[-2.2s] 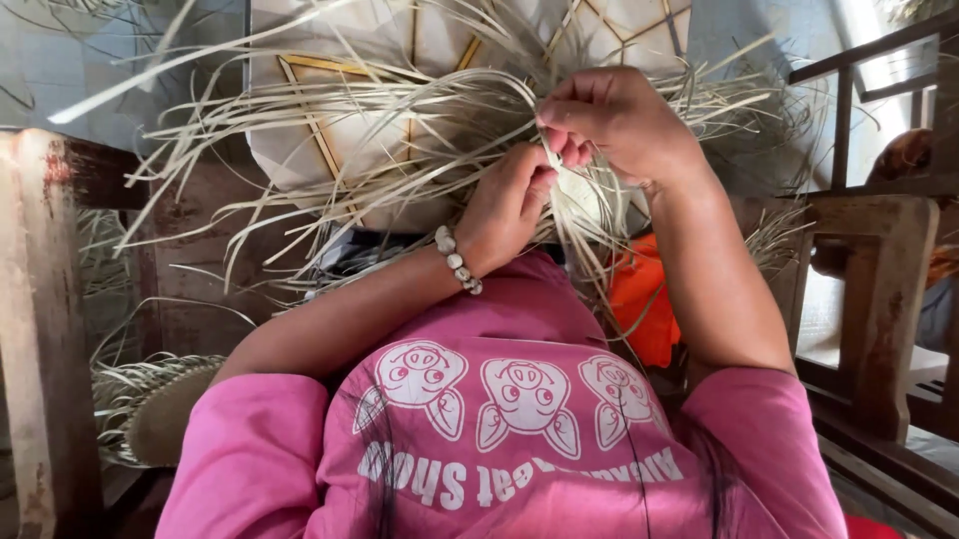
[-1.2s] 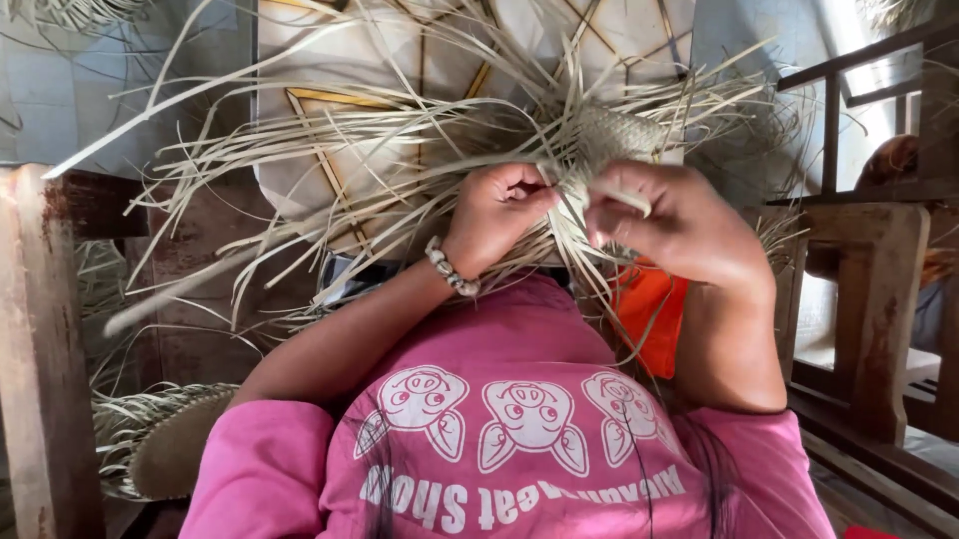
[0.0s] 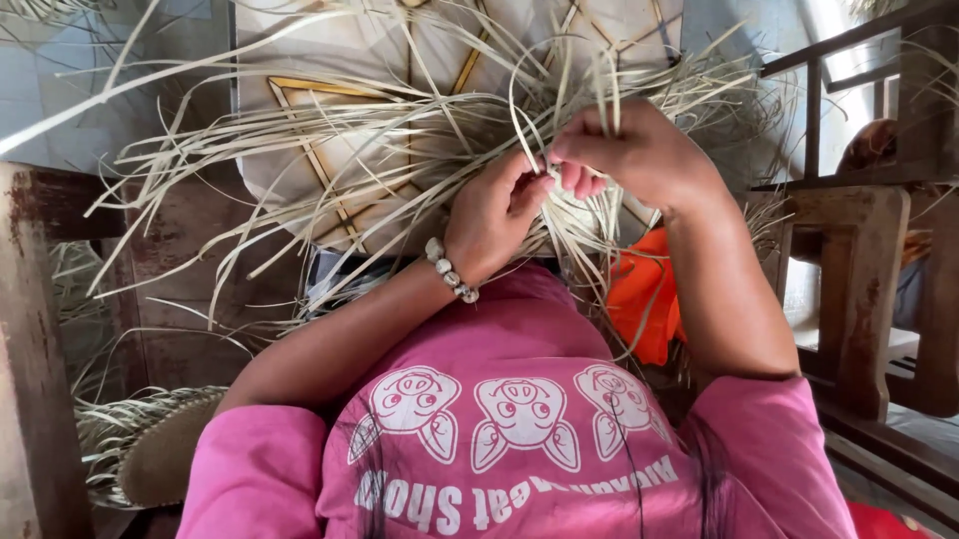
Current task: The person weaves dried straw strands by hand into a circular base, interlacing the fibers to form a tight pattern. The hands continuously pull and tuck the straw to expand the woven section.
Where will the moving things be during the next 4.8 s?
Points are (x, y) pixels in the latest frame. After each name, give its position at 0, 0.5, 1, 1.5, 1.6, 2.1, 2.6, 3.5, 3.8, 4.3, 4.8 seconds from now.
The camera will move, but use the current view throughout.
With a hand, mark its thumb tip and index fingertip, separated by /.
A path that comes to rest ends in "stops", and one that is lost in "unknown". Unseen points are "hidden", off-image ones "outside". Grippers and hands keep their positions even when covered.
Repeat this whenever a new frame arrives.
partly woven straw piece with loose strands: (577, 207) (570, 196) (559, 211) (560, 196) (558, 183) (566, 202) (572, 195) (572, 206) (560, 214) (558, 196) (557, 191)
right hand: (560, 151)/(552, 166) (559, 140)/(548, 152) (568, 179)/(562, 179) (566, 186)/(568, 179) (557, 196)/(568, 188) (566, 148)/(557, 155) (556, 137)/(554, 126) (546, 136)/(542, 156) (565, 149)/(563, 162) (561, 199)/(592, 176) (567, 204)/(562, 210)

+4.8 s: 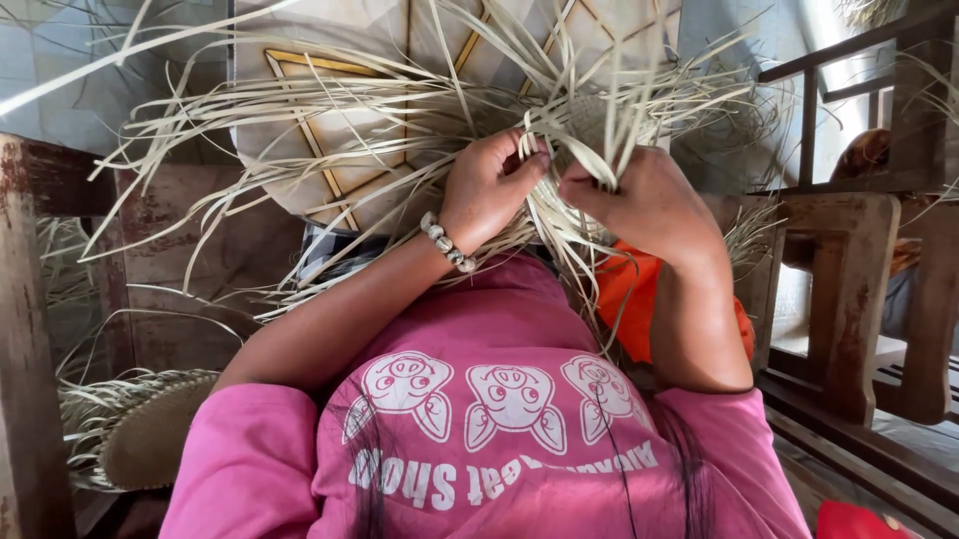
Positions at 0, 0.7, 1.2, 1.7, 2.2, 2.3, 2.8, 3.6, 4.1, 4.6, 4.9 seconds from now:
partly woven straw piece with loose strands: (554, 177) (569, 183) (572, 186) (556, 181) (554, 167) (554, 167) (577, 196) (574, 176) (580, 171) (564, 171) (560, 164)
left hand: (544, 158)/(548, 153) (548, 158)/(550, 152) (553, 166)/(552, 155) (554, 148)/(550, 157) (548, 150)/(552, 157) (549, 154)/(552, 159) (558, 169)/(558, 152) (574, 144)/(572, 139) outside (499, 154)/(510, 163) (503, 144)/(520, 130)
right hand: (564, 189)/(559, 195) (587, 119)/(586, 94) (555, 105)/(565, 104) (569, 188)/(570, 168) (561, 177)/(574, 169) (557, 179)/(575, 169) (565, 152)/(561, 160) (562, 200)/(599, 155) (601, 255)/(608, 261) (587, 128)/(580, 130) (580, 128)/(580, 133)

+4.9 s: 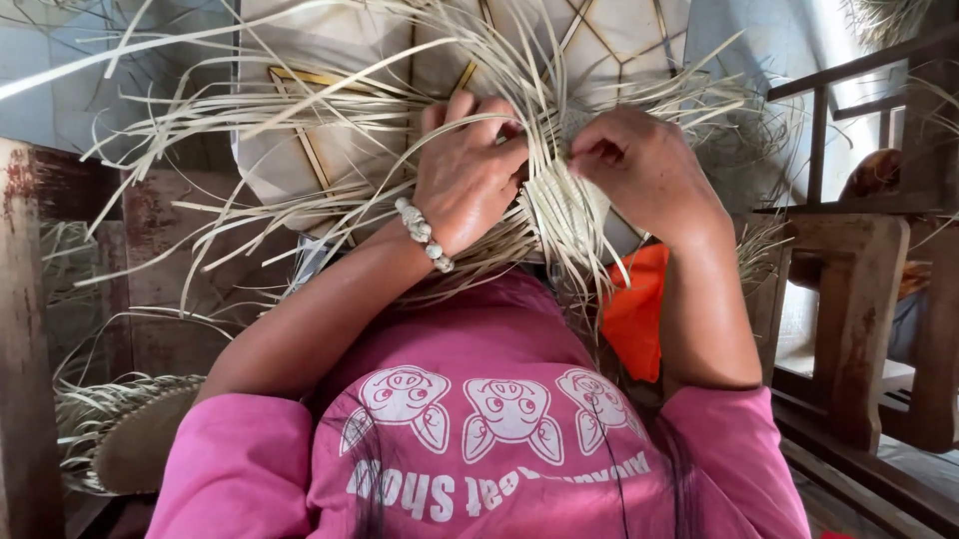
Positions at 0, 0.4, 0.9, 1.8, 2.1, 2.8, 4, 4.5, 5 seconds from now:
partly woven straw piece with loose strands: (557, 192) (564, 181) (570, 182) (536, 180) (546, 180) (563, 178) (572, 214) (582, 204) (550, 219)
left hand: (501, 170)/(518, 157) (515, 162)/(512, 164) (519, 174)/(532, 169) (479, 107)/(474, 85) (471, 311)/(468, 291) (483, 302)/(479, 285) (545, 251)/(559, 207) (553, 243)/(560, 181) (519, 310)/(525, 285)
right hand: (578, 157)/(577, 162) (590, 185)/(593, 127) (599, 186)/(603, 130) (544, 146)/(536, 128) (543, 128)/(553, 125) (581, 126)/(579, 117) (554, 164)/(577, 128) (459, 452)/(441, 469) (567, 197)/(556, 181)

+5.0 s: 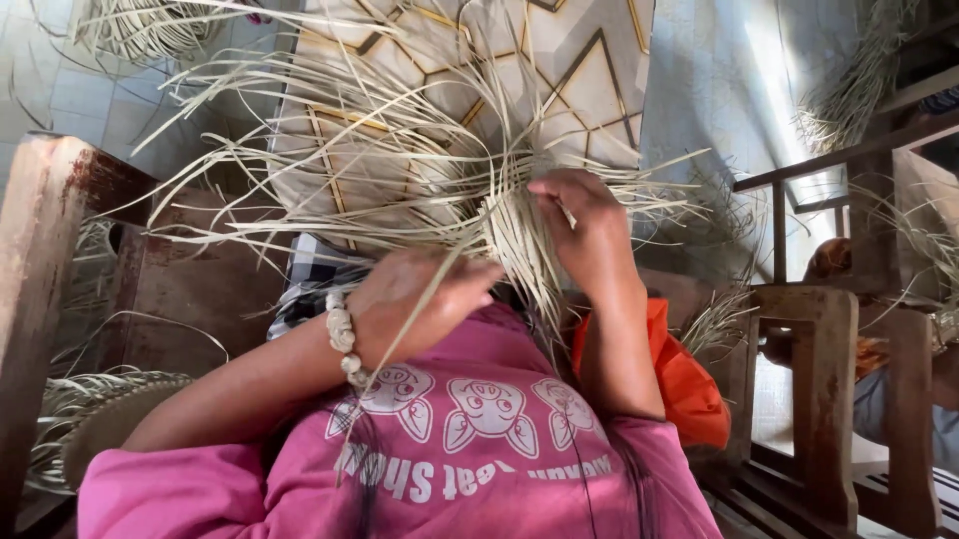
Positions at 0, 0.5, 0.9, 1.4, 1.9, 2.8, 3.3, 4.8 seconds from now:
left hand: (492, 292)/(499, 271) (505, 188)/(525, 177) (494, 198)/(510, 187) (504, 196)/(503, 191) (392, 66)/(388, 75) (540, 141)/(539, 142) (315, 72)/(327, 89) (403, 185)/(400, 190)
right hand: (536, 203)/(527, 187) (531, 186)/(522, 173) (527, 190)/(525, 187) (520, 194)/(516, 191) (541, 190)/(537, 190) (553, 177)/(550, 184) (541, 194)/(533, 195) (548, 206)/(541, 210)

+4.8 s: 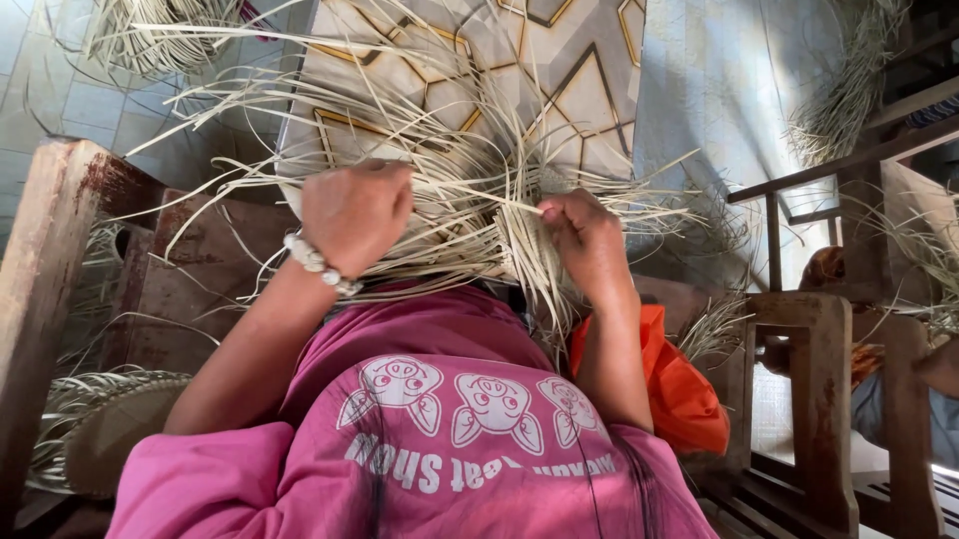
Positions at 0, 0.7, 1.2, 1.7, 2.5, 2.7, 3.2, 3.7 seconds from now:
partly woven straw piece with loose strands: (524, 228) (518, 232) (529, 237) (534, 217) (531, 201) (534, 199) (524, 204) (538, 214)
left hand: (406, 191)/(403, 196) (477, 199)/(491, 180) (518, 210)/(516, 205) (398, 190)/(406, 174) (447, 246)/(439, 250) (464, 254)/(457, 258) (473, 278)/(452, 295) (440, 247)/(446, 258)
right hand: (546, 210)/(538, 214) (535, 204)/(537, 210) (532, 212)/(531, 221) (560, 182)/(563, 172) (486, 237)/(487, 221) (474, 245)/(470, 238) (508, 207)/(502, 210) (609, 210)/(596, 161)

